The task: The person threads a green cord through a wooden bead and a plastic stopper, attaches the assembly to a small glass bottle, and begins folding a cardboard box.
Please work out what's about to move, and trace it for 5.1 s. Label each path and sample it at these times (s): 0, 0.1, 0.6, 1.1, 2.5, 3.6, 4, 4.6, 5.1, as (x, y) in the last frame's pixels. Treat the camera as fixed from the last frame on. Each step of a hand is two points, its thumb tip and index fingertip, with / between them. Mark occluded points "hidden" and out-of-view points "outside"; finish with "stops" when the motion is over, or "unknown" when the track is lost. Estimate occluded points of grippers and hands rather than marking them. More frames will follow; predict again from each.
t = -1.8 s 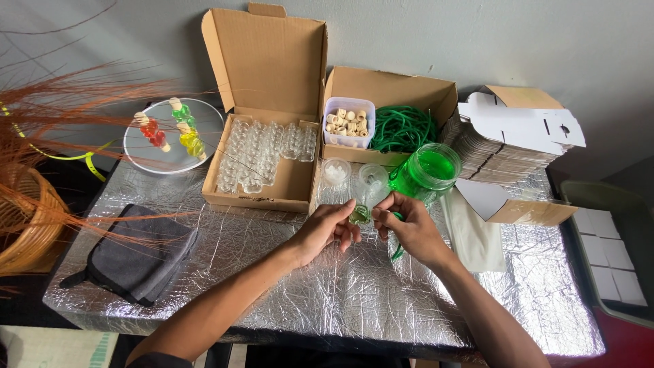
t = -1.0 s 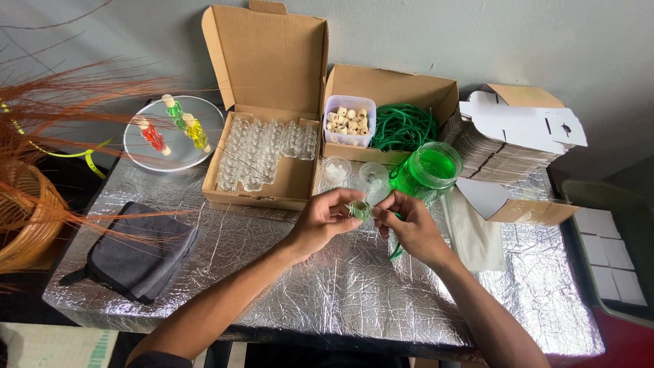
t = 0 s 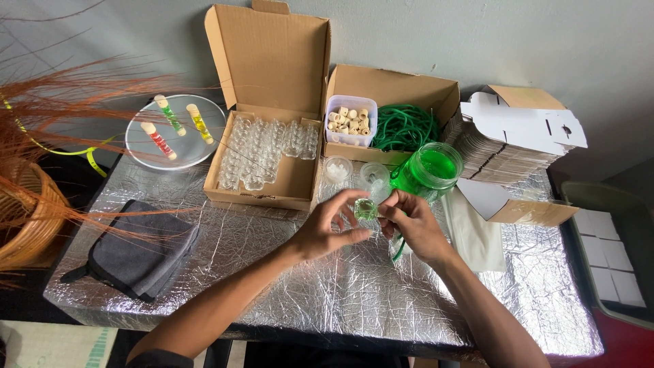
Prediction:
small glass bottle with green liquid: (365, 210) (363, 212) (357, 218) (359, 214) (357, 235) (359, 229) (353, 231) (355, 243) (356, 238)
green cord loop with wooden cap: (399, 246) (397, 247) (393, 249) (391, 248) (378, 244) (378, 215) (378, 212) (393, 212) (390, 209)
left hand: (371, 237)/(369, 195) (362, 217)/(371, 218) (367, 227)/(365, 217) (369, 226)/(362, 196) (356, 216)/(357, 245) (377, 241)/(370, 228) (373, 235)/(373, 237) (374, 240)/(375, 246) (371, 233)/(375, 237)
right hand: (379, 207)/(383, 214) (375, 211)/(379, 217) (370, 219)/(375, 223) (371, 216)/(375, 218) (363, 250)/(377, 251) (391, 206)/(389, 229) (398, 198)/(389, 219) (421, 186)/(417, 200) (415, 194)/(411, 206)

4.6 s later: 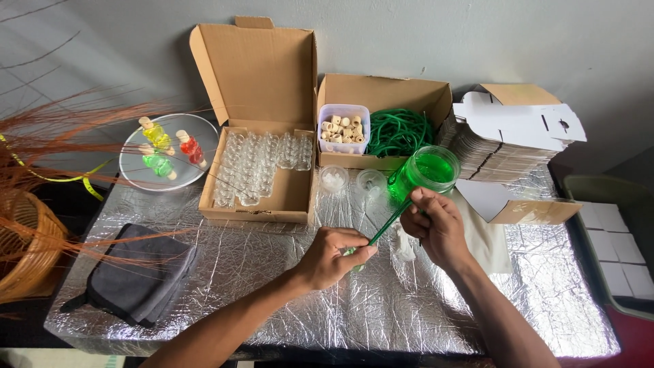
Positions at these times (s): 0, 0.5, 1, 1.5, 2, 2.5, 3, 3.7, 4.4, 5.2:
small glass bottle with green liquid: (353, 256) (353, 250) (348, 238) (337, 234) (331, 232) hidden hidden (343, 215) hidden hidden
green cord loop with wooden cap: (389, 222) (394, 216) (406, 213) (385, 204) (378, 236) (392, 284) (410, 256) (451, 228) (423, 222) (423, 222)
left hand: (372, 252)/(374, 257) (369, 244)/(373, 248) (357, 221)/(362, 225) (341, 206)/(348, 212) (340, 210)/(349, 214) (344, 241)/(369, 248) (327, 236)/(360, 224) (358, 235)/(368, 207) (362, 239)/(370, 212) (363, 241)/(373, 212)
right hand: (416, 193)/(413, 208) (411, 203)/(407, 214) (402, 203)/(399, 208) (413, 188)/(408, 192) (406, 192)/(403, 201) (390, 210)/(390, 201) (510, 161)/(522, 146) (533, 156)/(559, 140) (532, 148)/(559, 136) (524, 150)/(555, 142)

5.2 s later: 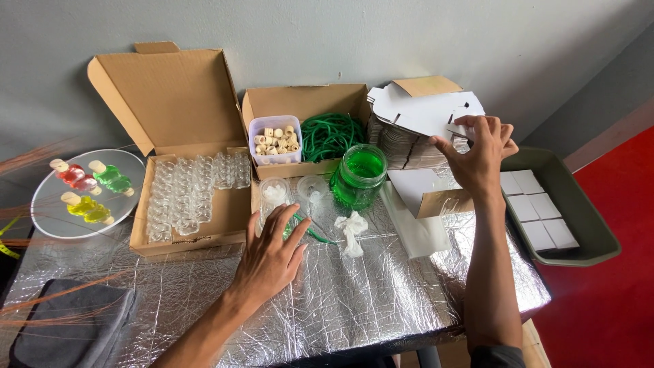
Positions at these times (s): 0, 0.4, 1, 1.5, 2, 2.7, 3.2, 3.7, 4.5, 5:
die-cut cardboard box blank: (427, 110) (427, 114) (432, 114) (431, 113) (453, 113) (438, 157) (332, 212) (326, 241) (298, 228) (297, 223)
left hand: (305, 247)/(308, 217) (316, 263)/(326, 245) (327, 292)/(336, 281) (325, 293)/(336, 282) (324, 292)/(335, 282) (328, 273)/(328, 243) (289, 245)/(288, 243) (279, 233)/(268, 222) (291, 234)/(294, 224) (283, 233)/(285, 223)
right hand: (431, 137)/(456, 126) (432, 146)/(463, 113) (469, 141)/(477, 120) (463, 138)/(487, 116) (484, 125)/(516, 106) (508, 156)/(506, 122) (387, 175)/(389, 190) (386, 220)/(366, 228) (303, 221)/(305, 229) (317, 232)/(325, 249)

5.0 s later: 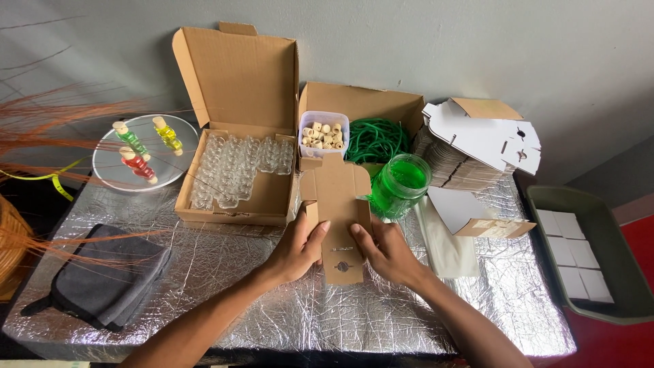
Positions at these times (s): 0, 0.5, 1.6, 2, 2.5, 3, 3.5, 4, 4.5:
die-cut cardboard box blank: (337, 217) (341, 220) (341, 231) (346, 224) (346, 213) (341, 210) (340, 212) (338, 216) (335, 217)
left hand: (324, 223)/(326, 214) (324, 226)/(330, 218) (343, 244)/(333, 237) (335, 224)/(330, 208) (315, 218)/(321, 199) (317, 218)/(317, 193) (319, 216)/(316, 207) (316, 216)/(317, 195) (317, 219)/(320, 198)
right hand: (356, 230)/(360, 248) (356, 248)/(346, 252) (372, 244)/(365, 245) (373, 232)/(364, 239) (365, 220)/(362, 242) (370, 217)/(368, 213) (370, 219)/(376, 202) (368, 217)/(373, 202) (370, 217)/(365, 216)

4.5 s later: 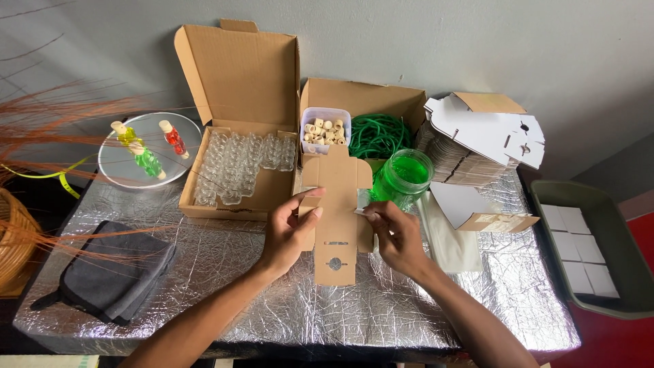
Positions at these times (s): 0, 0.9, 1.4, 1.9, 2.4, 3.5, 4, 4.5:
die-cut cardboard box blank: (336, 213) (364, 184) (345, 267) (338, 259) (338, 239) (341, 258) (340, 260) (351, 264)
left hand: (319, 215)/(322, 194) (329, 221)/(316, 186) (333, 245)/(318, 185) (342, 229)/(332, 193) (334, 222)/(328, 222) (328, 222)/(321, 207) (330, 222)/(321, 215) (339, 224)/(337, 211)
right hand: (371, 212)/(366, 211) (391, 216)/(393, 212) (422, 194)/(393, 208) (358, 236)/(351, 238) (361, 216)/(358, 225) (367, 214)/(354, 205) (359, 216)/(349, 212) (351, 211)/(344, 216)

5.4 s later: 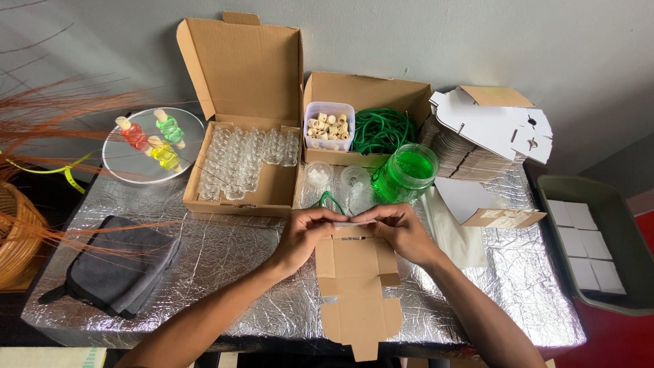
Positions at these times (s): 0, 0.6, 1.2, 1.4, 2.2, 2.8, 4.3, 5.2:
die-cut cardboard box blank: (358, 281) (349, 234) (349, 232) (348, 235) (353, 254) (341, 268) (333, 210) (354, 198)
left hand: (337, 227)/(347, 219) (329, 210)/(323, 190) (329, 217)/(322, 176) (332, 223)/(324, 181) (334, 213)/(337, 191) (346, 218)/(338, 203) (299, 194)/(300, 179) (312, 231)/(325, 190)
right hand: (367, 223)/(355, 218) (361, 218)/(362, 228) (384, 201)/(375, 229) (373, 204)/(354, 219) (371, 205)/(357, 191) (359, 220)/(348, 203) (368, 240)/(361, 235) (404, 175)/(391, 186)

